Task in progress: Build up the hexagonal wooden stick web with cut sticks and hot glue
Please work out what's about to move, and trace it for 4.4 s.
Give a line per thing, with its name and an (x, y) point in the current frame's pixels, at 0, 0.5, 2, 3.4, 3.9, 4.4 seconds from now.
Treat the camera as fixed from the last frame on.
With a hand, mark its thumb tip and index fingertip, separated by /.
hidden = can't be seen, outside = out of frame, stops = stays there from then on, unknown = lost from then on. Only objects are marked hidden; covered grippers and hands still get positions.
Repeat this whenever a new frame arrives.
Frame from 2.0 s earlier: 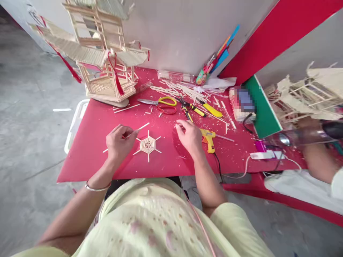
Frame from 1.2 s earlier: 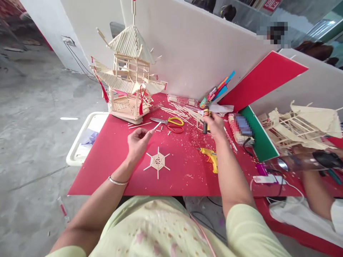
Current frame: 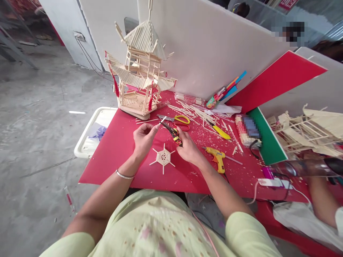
black and yellow cutting pliers: (173, 132) (168, 132) (173, 136) (191, 142) (180, 129) (182, 129)
thin wooden stick: (161, 122) (160, 124) (161, 132) (167, 127) (163, 125) (160, 122)
left hand: (159, 126)/(154, 132) (159, 126)/(154, 132) (166, 133)/(163, 138) (169, 126)/(165, 125) (166, 128)/(162, 124) (164, 124)/(161, 123)
right hand: (178, 146)/(176, 126) (173, 143)/(172, 126) (177, 143)/(176, 135) (182, 159)/(177, 153) (171, 132)/(182, 128) (183, 123)/(179, 112)

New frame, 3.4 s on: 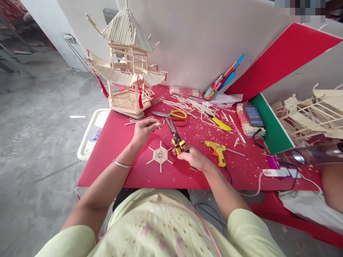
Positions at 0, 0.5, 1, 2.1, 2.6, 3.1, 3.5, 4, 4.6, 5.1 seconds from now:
black and yellow cutting pliers: (177, 140) (169, 126) stops
scissors with red and yellow handles: (173, 116) (173, 116) (172, 115) (166, 132) (166, 132) (166, 133) (171, 132) (172, 132) stops
thin wooden stick: (159, 125) (156, 123) (153, 120) (157, 125) (157, 126) (157, 126) (158, 124) stops
right hand: (178, 156)/(172, 150) (166, 129)/(178, 124) (180, 118)/(174, 108) (163, 141)/(168, 129) (162, 141)/(169, 129) (161, 141)/(168, 130) (168, 136)/(172, 131) (168, 137)/(173, 129) (170, 140)/(174, 134) (169, 142)/(174, 135)

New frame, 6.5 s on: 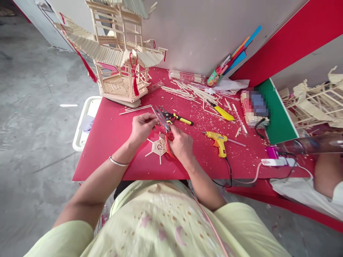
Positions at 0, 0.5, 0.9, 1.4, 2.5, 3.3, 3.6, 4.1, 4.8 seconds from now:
scissors with red and yellow handles: (167, 127) (175, 118) (166, 124) (165, 125) (183, 103) stops
yellow hot glue gun: (219, 141) (219, 141) (219, 141) (219, 141) (219, 141) (219, 141) (219, 141) (219, 141) (175, 127)
thin wooden stick: (157, 119) (156, 114) (156, 118) (155, 118) (154, 133) (156, 138) (155, 137) (157, 137) (154, 136)
left hand: (161, 119)/(159, 120) (159, 115)/(157, 114) (159, 116)/(157, 117) (158, 117)/(158, 117) (156, 134)/(154, 135) (156, 139)/(156, 141) (156, 139)/(156, 141) (158, 138)/(158, 137) (151, 138)/(154, 138)
right hand: (162, 134)/(169, 125) (167, 125)/(175, 117) (161, 132)/(169, 121) (161, 131)/(167, 123) (178, 124)/(176, 118) (174, 141)/(170, 137) (178, 140)/(174, 135) (220, 149)/(224, 144) (176, 133)/(183, 125)

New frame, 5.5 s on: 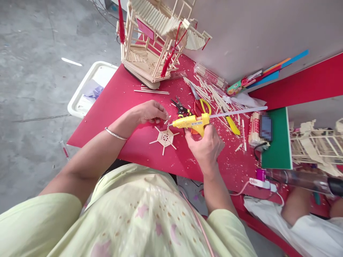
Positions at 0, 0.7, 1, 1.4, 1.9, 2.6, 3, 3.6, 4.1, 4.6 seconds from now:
yellow hot glue gun: (195, 123) (192, 122) (192, 122) (191, 122) (192, 122) (193, 122) (199, 119) (193, 122) (183, 123) (180, 123)
thin wooden stick: (167, 120) (167, 121) (167, 120) (167, 120) (167, 120) (167, 120) (168, 122) (165, 123) (163, 126) (162, 127)
left hand: (170, 121)/(166, 119) (171, 121)/(167, 119) (171, 121)/(166, 119) (172, 121)/(166, 119) (172, 121)/(166, 120) (171, 121)/(166, 120) (170, 123)/(167, 121) (167, 124)/(166, 124) (160, 125)/(161, 129) (160, 126)/(162, 129)
right hand: (188, 130)/(200, 129) (190, 130)/(197, 126) (191, 130)/(196, 126) (191, 130)/(196, 127) (192, 131)/(196, 127) (192, 130)/(197, 128) (197, 127)/(204, 124) (195, 129)/(198, 126) (190, 129)/(191, 122) (187, 128)/(188, 121)

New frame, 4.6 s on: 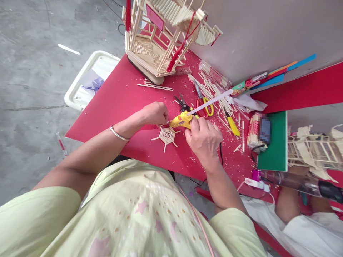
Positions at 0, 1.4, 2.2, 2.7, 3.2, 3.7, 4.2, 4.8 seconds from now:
yellow hot glue gun: (183, 121) (211, 145) stops
left hand: (163, 123)/(164, 126) (165, 126)/(166, 129) (166, 128)/(166, 129) (167, 128)/(166, 128) (164, 128)/(163, 129) stops
right hand: (190, 126)/(192, 119) (169, 148)/(170, 138) stops

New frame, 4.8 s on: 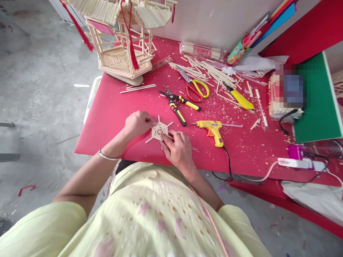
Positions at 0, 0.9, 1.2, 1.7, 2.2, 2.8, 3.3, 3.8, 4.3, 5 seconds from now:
yellow hot glue gun: (213, 128) (213, 128) (213, 128) (213, 128) (213, 128) (213, 128) (174, 117) (226, 129) stops
thin wooden stick: (155, 125) (155, 124) (155, 124) (152, 127) (155, 125) (154, 125) (148, 121) (157, 124) stops
left hand: (154, 124)/(150, 126) (152, 119)/(152, 120) (141, 125)/(144, 124) (143, 121)/(140, 127) (146, 125)/(140, 130) (146, 125)/(148, 128) (141, 124)/(140, 126) (151, 123)/(150, 125) (152, 120)/(153, 121) (143, 116)/(146, 120)
right hand: (162, 143)/(161, 134) (163, 143)/(164, 132) (170, 145)/(170, 137) (163, 146)/(163, 140) (168, 145)/(167, 142) (217, 141)/(223, 135) (182, 131)/(184, 123) (229, 140)/(233, 134) (191, 124)/(188, 119) (176, 129)/(174, 124)

